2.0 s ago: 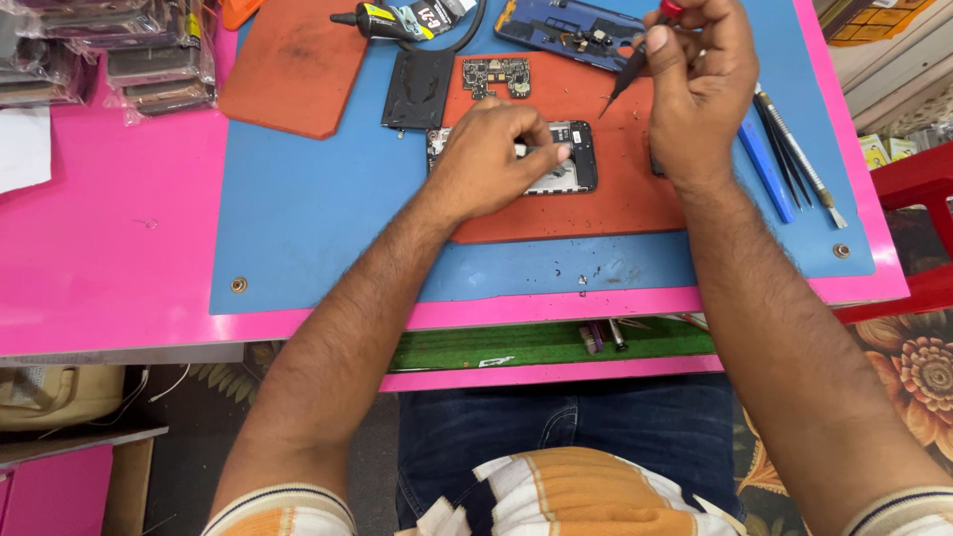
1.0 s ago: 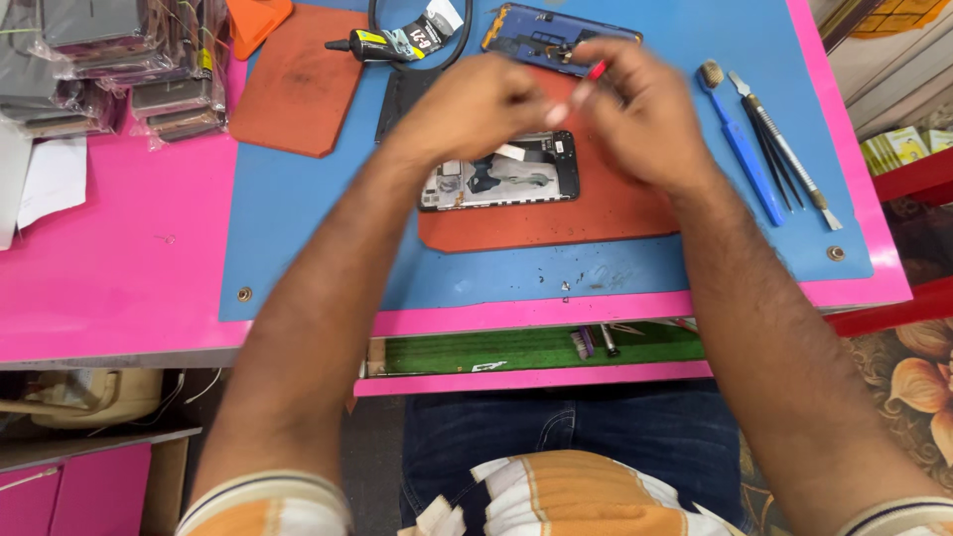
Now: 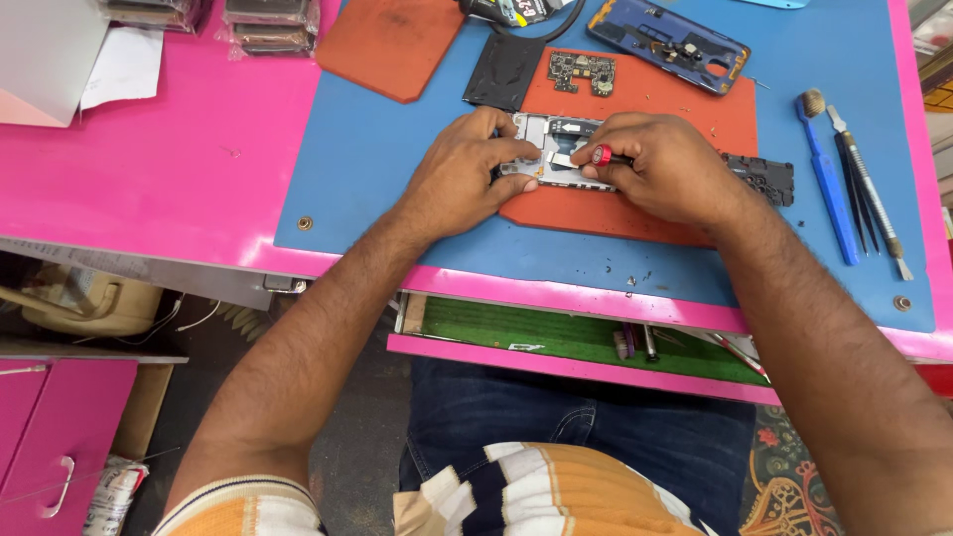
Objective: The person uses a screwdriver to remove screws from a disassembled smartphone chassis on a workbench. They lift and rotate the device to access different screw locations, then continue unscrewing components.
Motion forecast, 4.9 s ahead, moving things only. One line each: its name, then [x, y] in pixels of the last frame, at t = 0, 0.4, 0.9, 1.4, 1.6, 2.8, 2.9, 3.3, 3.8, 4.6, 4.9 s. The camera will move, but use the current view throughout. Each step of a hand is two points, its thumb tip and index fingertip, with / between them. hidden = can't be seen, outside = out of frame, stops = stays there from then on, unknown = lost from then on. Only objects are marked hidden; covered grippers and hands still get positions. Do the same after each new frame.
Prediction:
black screwdriver with red cap: [608, 156] [594, 171] [728, 56] [705, 73] [700, 79] [698, 79] [697, 75] [719, 76] [705, 81] [698, 77] [686, 75]
opened smartphone chassis: [560, 152] [557, 152] [571, 157] stops
left hand: [533, 188]/[536, 157] [532, 190]/[543, 163] [530, 189]/[545, 167] [564, 197]/[571, 137] [606, 190]/[614, 139] [627, 205]/[620, 143] stops
right hand: [589, 171]/[578, 162] [601, 173]/[569, 171] [726, 79]/[729, 12] [702, 63]/[755, 25] [695, 64]/[742, 32] [681, 67]/[735, 35] [688, 66]/[733, 37] [705, 56]/[760, 30] [698, 57]/[752, 34] [675, 60]/[734, 29] [701, 65]/[723, 22]

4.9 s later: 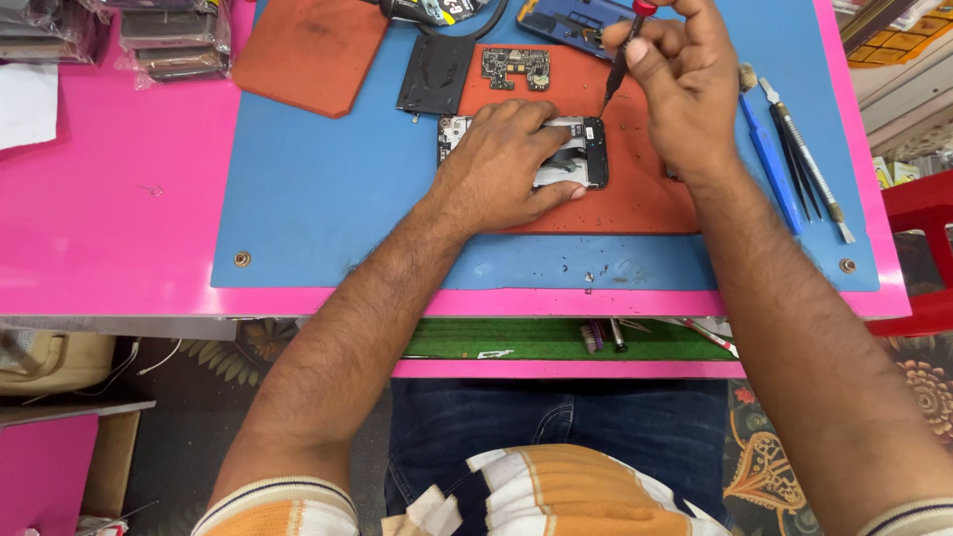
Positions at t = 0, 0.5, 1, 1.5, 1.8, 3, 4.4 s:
black screwdriver with red cap: [622, 60] [626, 59] [624, 60] [647, 56] [661, 68] [702, 82] [705, 115]
right hand: [636, 49]/[653, 3] [651, 34]/[656, 6] [644, 43]/[655, 8] [665, 32]/outside [667, 49]/[696, 18] [672, 96]/[693, 51] [662, 127]/[655, 130]

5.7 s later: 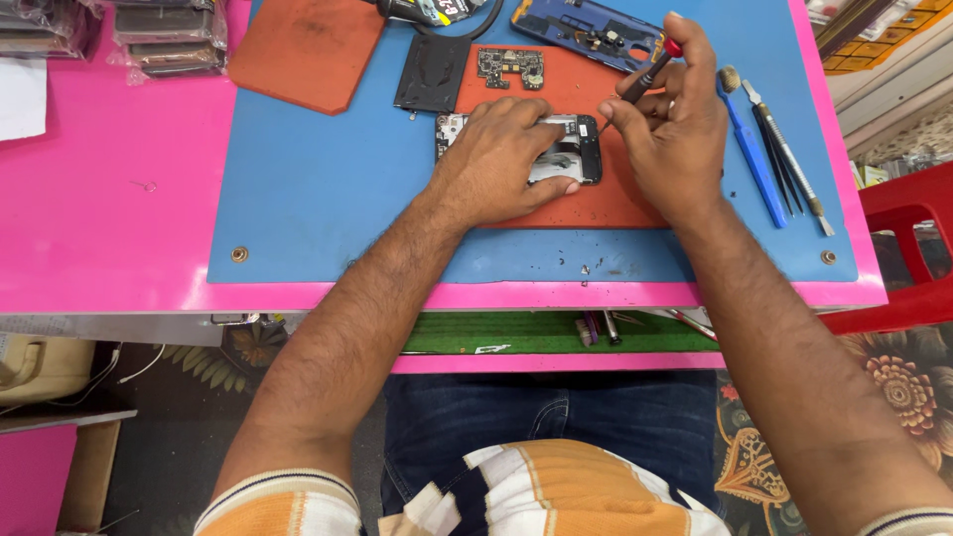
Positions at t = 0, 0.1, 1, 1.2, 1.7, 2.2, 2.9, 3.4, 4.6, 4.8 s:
black screwdriver with red cap: [639, 86] [635, 86] [624, 74] [624, 75] [623, 76] [651, 93] [626, 111] [617, 97] [617, 106] [604, 119]
left hand: [570, 191]/[556, 136] [571, 190]/[555, 135] [576, 185]/[561, 129] [574, 184]/[560, 130] [574, 184]/[561, 130] [570, 184]/[557, 129] [568, 185]/[553, 131] [568, 185]/[555, 132] [564, 147]/[542, 142] [565, 149]/[544, 143]
right hand: [611, 105]/[678, 26] [600, 101]/[670, 25] [639, 57]/[645, 4] [636, 54]/[642, 1] [631, 61]/[646, 6] [641, 100]/[703, 40] [607, 128]/[647, 63] [606, 114]/[621, 69] [601, 114]/[623, 78] [619, 99]/[618, 67]

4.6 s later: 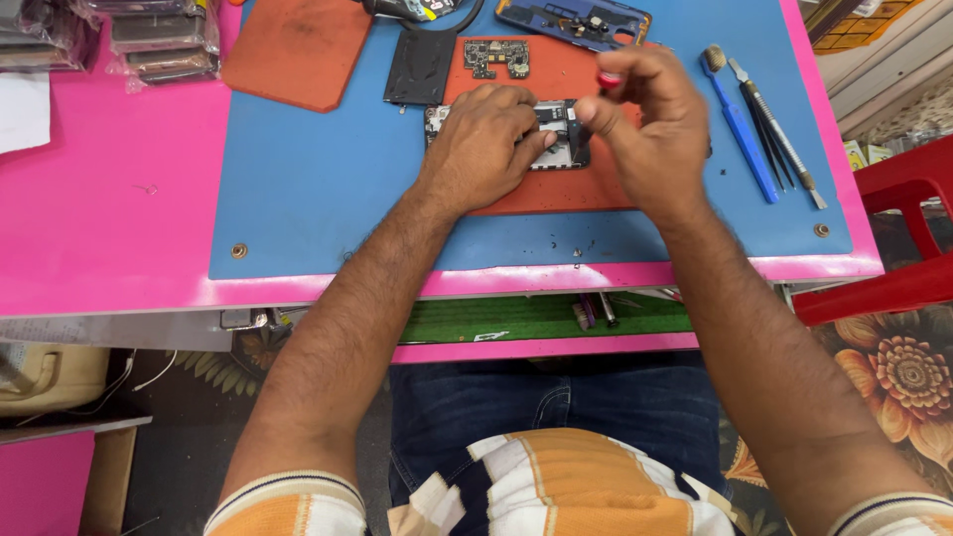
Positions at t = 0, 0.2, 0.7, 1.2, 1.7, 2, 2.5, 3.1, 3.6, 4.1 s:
black screwdriver with red cap: [600, 94] [589, 107] [588, 109] [618, 90] [607, 114] [600, 102] [660, 90] [601, 133] [614, 124] [629, 123]
small black speaker module: [578, 138] [578, 138] [578, 138] [578, 138] [578, 138] [580, 134] [621, 145] [628, 146] [636, 148] [636, 148]
left hand: [552, 138]/[530, 134] [553, 140]/[532, 135] [552, 141]/[529, 136] [552, 142]/[527, 140] [550, 139]/[532, 133] [549, 138]/[532, 133] [552, 139]/[529, 137] [558, 119]/[538, 130] stops
right hand: [585, 103]/[604, 66] [602, 87]/[599, 54] [603, 98]/[608, 52] [633, 76]/[655, 30] [580, 180]/[575, 83] [582, 183]/[577, 94] [622, 131]/[618, 111] [573, 187]/[563, 91] [581, 180]/[573, 94] [596, 182]/[588, 103]

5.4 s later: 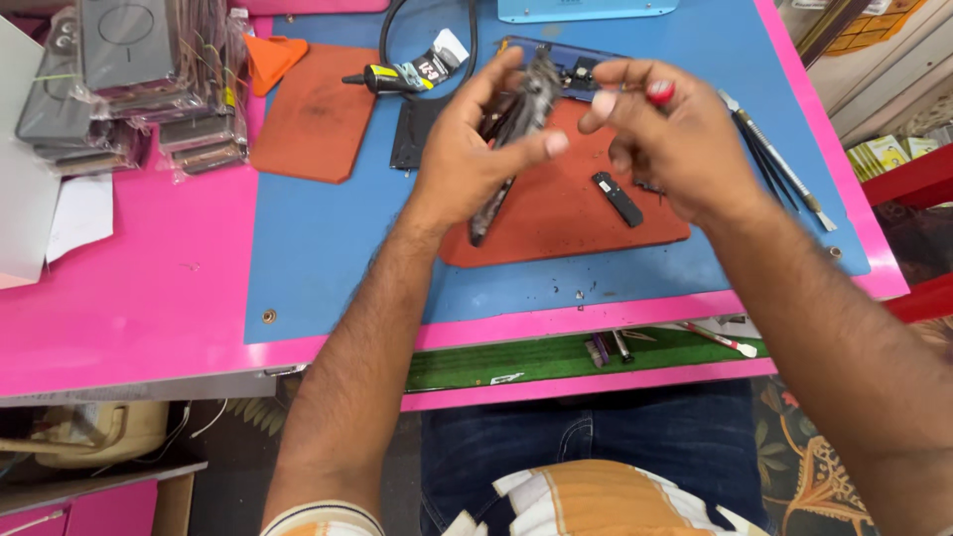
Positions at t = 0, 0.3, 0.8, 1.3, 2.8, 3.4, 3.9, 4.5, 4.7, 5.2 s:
black screwdriver with red cap: [657, 95] [608, 185] [582, 222] [580, 222] [588, 208] [582, 205] [575, 215] [563, 216] stops
opened smartphone chassis: [511, 146] [510, 137] [493, 135] [489, 136] [496, 135] [495, 137] [496, 127] stops
left hand: [559, 143]/[516, 52] [519, 86]/[477, 40] [490, 84]/[452, 36] [485, 85]/[446, 42] [499, 109]/[445, 44] [510, 114]/[451, 34] [529, 145]/[444, 38] stops
right hand: [607, 108]/[603, 80] [565, 198]/[568, 144] [546, 225]/[543, 158] [544, 225]/[541, 160] [551, 213]/[550, 172] [547, 217]/[542, 183] [560, 212]/[552, 167] [549, 215]/[551, 160] stops

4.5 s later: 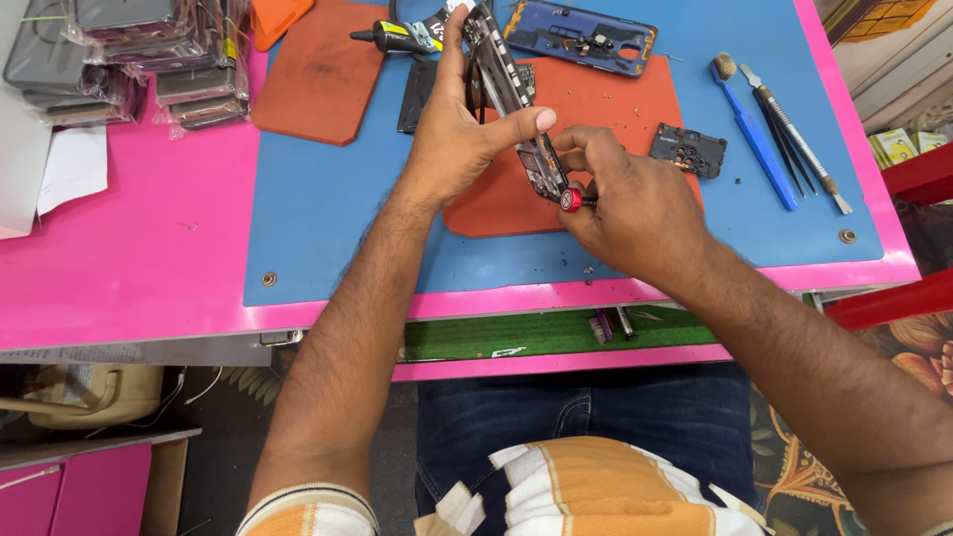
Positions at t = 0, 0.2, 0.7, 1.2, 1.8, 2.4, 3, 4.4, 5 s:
black screwdriver with red cap: [579, 199] [579, 200] [580, 198] [630, 202] [624, 209] [601, 192] [650, 146] hidden [706, 131]
opened smartphone chassis: [515, 104] [515, 104] [516, 104] [515, 101] [523, 90] [523, 97] [573, 118] [651, 150] [649, 122]
left hand: [547, 121]/[460, 8] [548, 120]/[462, 3] [548, 122]/[465, 6] [530, 106]/[453, 12] [533, 85]/[456, 30] [530, 88]/[484, 40] [602, 136]/outside [652, 35]/[638, 13] [630, 101]/[617, 92]
right hand: [564, 198]/[570, 140] [563, 199]/[571, 141] [567, 196]/[575, 142] [590, 199]/[596, 140] [603, 172]/[602, 142] [594, 179]/[589, 124] [612, 180]/[602, 101] [680, 218]/[635, 107] [674, 192]/[642, 100]

